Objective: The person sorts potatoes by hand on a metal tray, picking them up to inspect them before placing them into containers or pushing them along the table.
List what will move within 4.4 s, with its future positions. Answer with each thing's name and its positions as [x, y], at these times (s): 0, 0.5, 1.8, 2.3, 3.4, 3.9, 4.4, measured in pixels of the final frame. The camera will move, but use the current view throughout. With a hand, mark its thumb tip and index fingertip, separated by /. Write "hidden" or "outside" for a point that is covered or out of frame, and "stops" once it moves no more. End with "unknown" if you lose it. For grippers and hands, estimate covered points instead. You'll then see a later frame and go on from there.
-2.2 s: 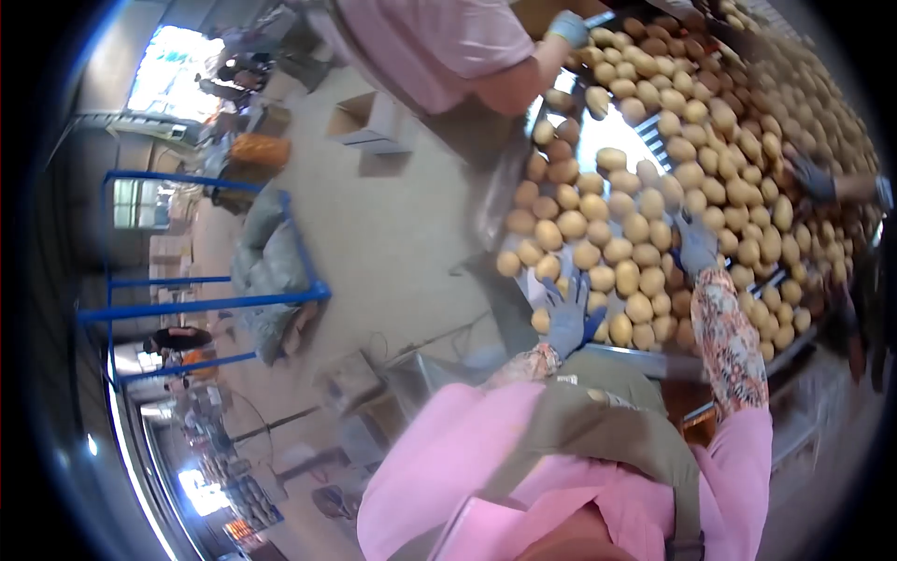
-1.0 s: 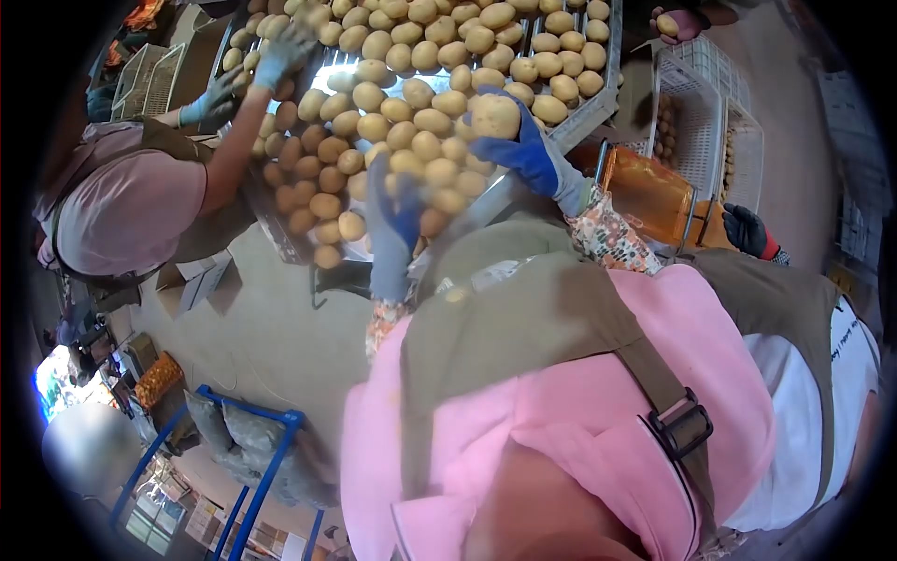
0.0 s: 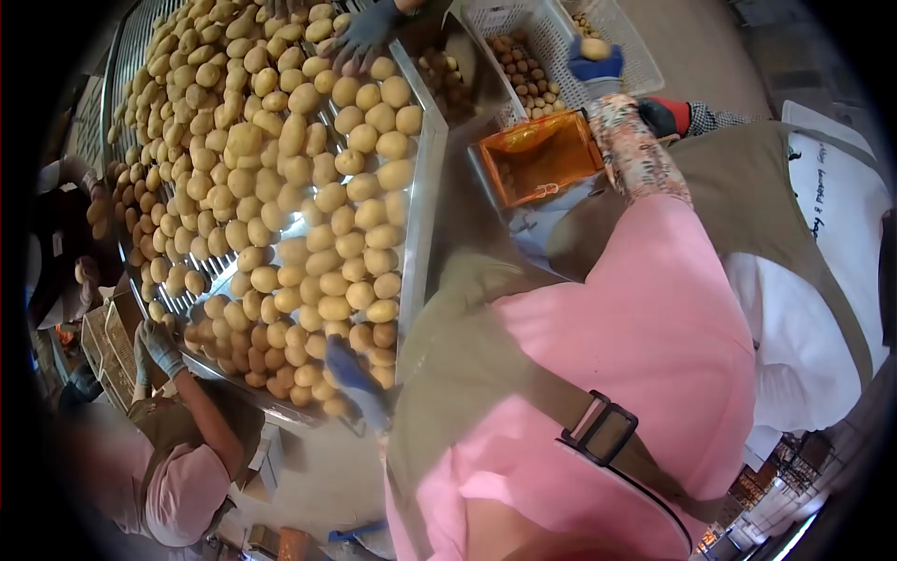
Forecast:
left hand: [337, 349]/[335, 334] [337, 319]/[319, 309] [371, 377]/[340, 393] [364, 350]/[336, 348] [382, 362]/[351, 360] [337, 380]/[311, 386] [327, 300]/[302, 281]
right hand: [615, 42]/[590, 34] [427, 135]/[408, 123] [395, 327]/[373, 324] [398, 244]/[374, 250] [382, 324]/[364, 312] [389, 350]/[378, 353] [361, 277]/[341, 262]

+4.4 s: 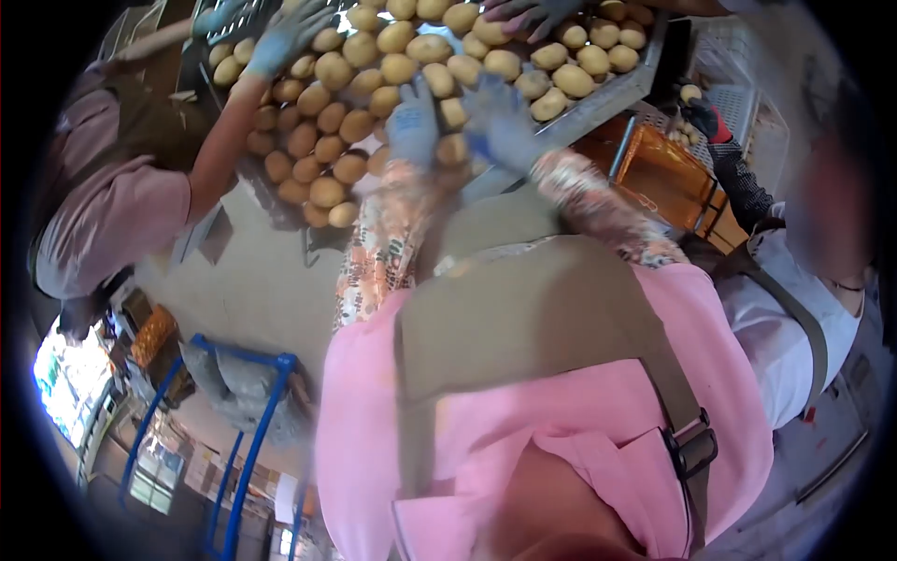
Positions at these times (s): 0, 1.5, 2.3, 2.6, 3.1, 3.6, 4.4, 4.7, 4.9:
oval yellow potato: hidden [631, 158] [579, 121] [576, 125] hidden hidden hidden hidden hidden
left hand: [424, 107]/[418, 75] [428, 165]/[413, 148] [409, 218]/[379, 196] [389, 163]/[356, 147] [428, 178]/[409, 152] [380, 171]/[346, 162] [405, 205]/[382, 192] [374, 203]/[349, 203] [428, 184]/[398, 180]
right hand: [476, 114]/[472, 89] [611, 148]/[612, 145] [576, 142]/[574, 89] [600, 129]/[550, 118] [636, 158]/[628, 148] [417, 181]/[398, 172] [494, 153]/[478, 140] [442, 178]/[426, 171] [469, 124]/[460, 106]

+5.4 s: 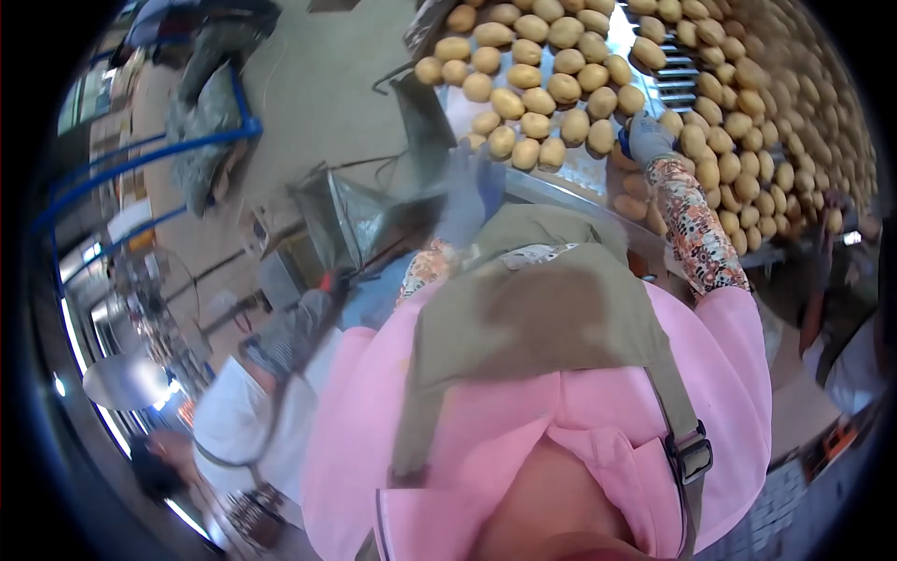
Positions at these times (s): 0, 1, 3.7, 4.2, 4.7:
left hand: [495, 169]/[483, 147] [503, 117]/[513, 104] [556, 155]/[556, 119] [545, 150]/[552, 122] [465, 155]/[464, 127]
right hand: [624, 123]/[632, 120] [547, 115]/[538, 98] [673, 282]/[668, 271] [578, 163]/[577, 151] [606, 191]/[616, 170]

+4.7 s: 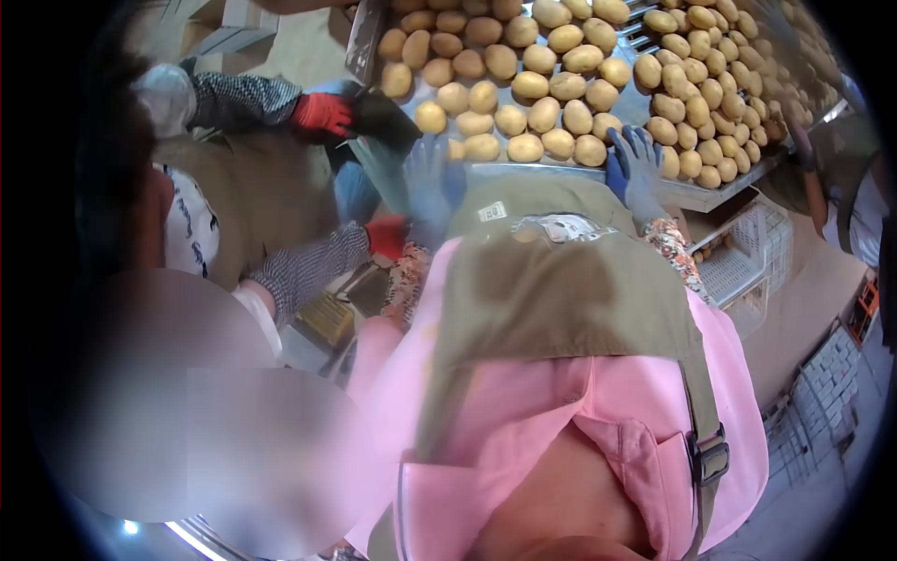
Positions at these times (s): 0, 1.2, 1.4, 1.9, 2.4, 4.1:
left hand: [455, 167]/[444, 138] [420, 243]/[428, 234] [426, 246]/[430, 234] [426, 234]/[424, 221] [428, 244]/[427, 232] [431, 188]/[424, 180]

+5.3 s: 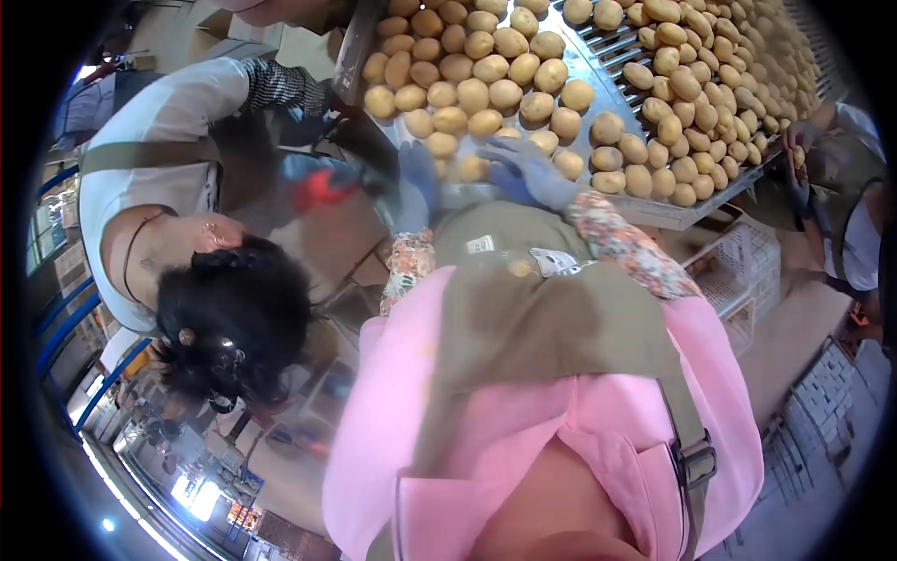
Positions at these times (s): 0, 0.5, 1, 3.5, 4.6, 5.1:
left hand: [426, 160]/[419, 144] [472, 73]/[455, 56] [520, 14]/outside [464, 150]/[424, 123] [397, 169]/[376, 164] [412, 153]/[416, 148]
right hand: [501, 173]/[488, 158] [528, 52]/[543, 29] [572, 138]/[576, 103] [489, 163]/[482, 144] [551, 138]/[545, 121] [536, 172]/[531, 162]

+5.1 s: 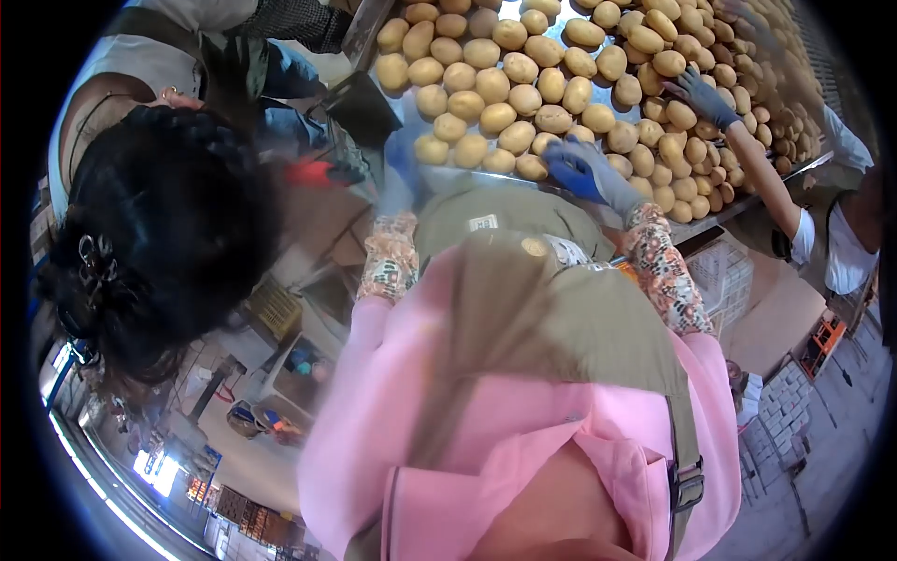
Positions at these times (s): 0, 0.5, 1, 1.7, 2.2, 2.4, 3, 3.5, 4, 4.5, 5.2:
round yellow potato: hidden hidden hidden hidden [593, 45] [578, 61] [558, 154] [570, 176] [618, 230] [646, 264] [611, 279]
left hand: [423, 130]/[425, 125] [429, 139]/[420, 131] [421, 160]/[412, 138] [471, 127]/[434, 96] [473, 126]/[437, 92] [472, 126]/[437, 95] [567, 177]/[557, 132] [554, 194]/[562, 155] [580, 167]/[569, 175] [471, 141]/[467, 138] [489, 137]/[483, 110]
right hand: [553, 171]/[547, 159] [514, 170]/[497, 155] [487, 162]/[478, 148] [608, 38]/[600, 24] [584, 59]/[600, 34] [578, 77]/[575, 46] [544, 175]/[562, 130] [549, 202]/[558, 149] [542, 185]/[551, 142] [627, 266]/[645, 247] [633, 268]/[647, 248]

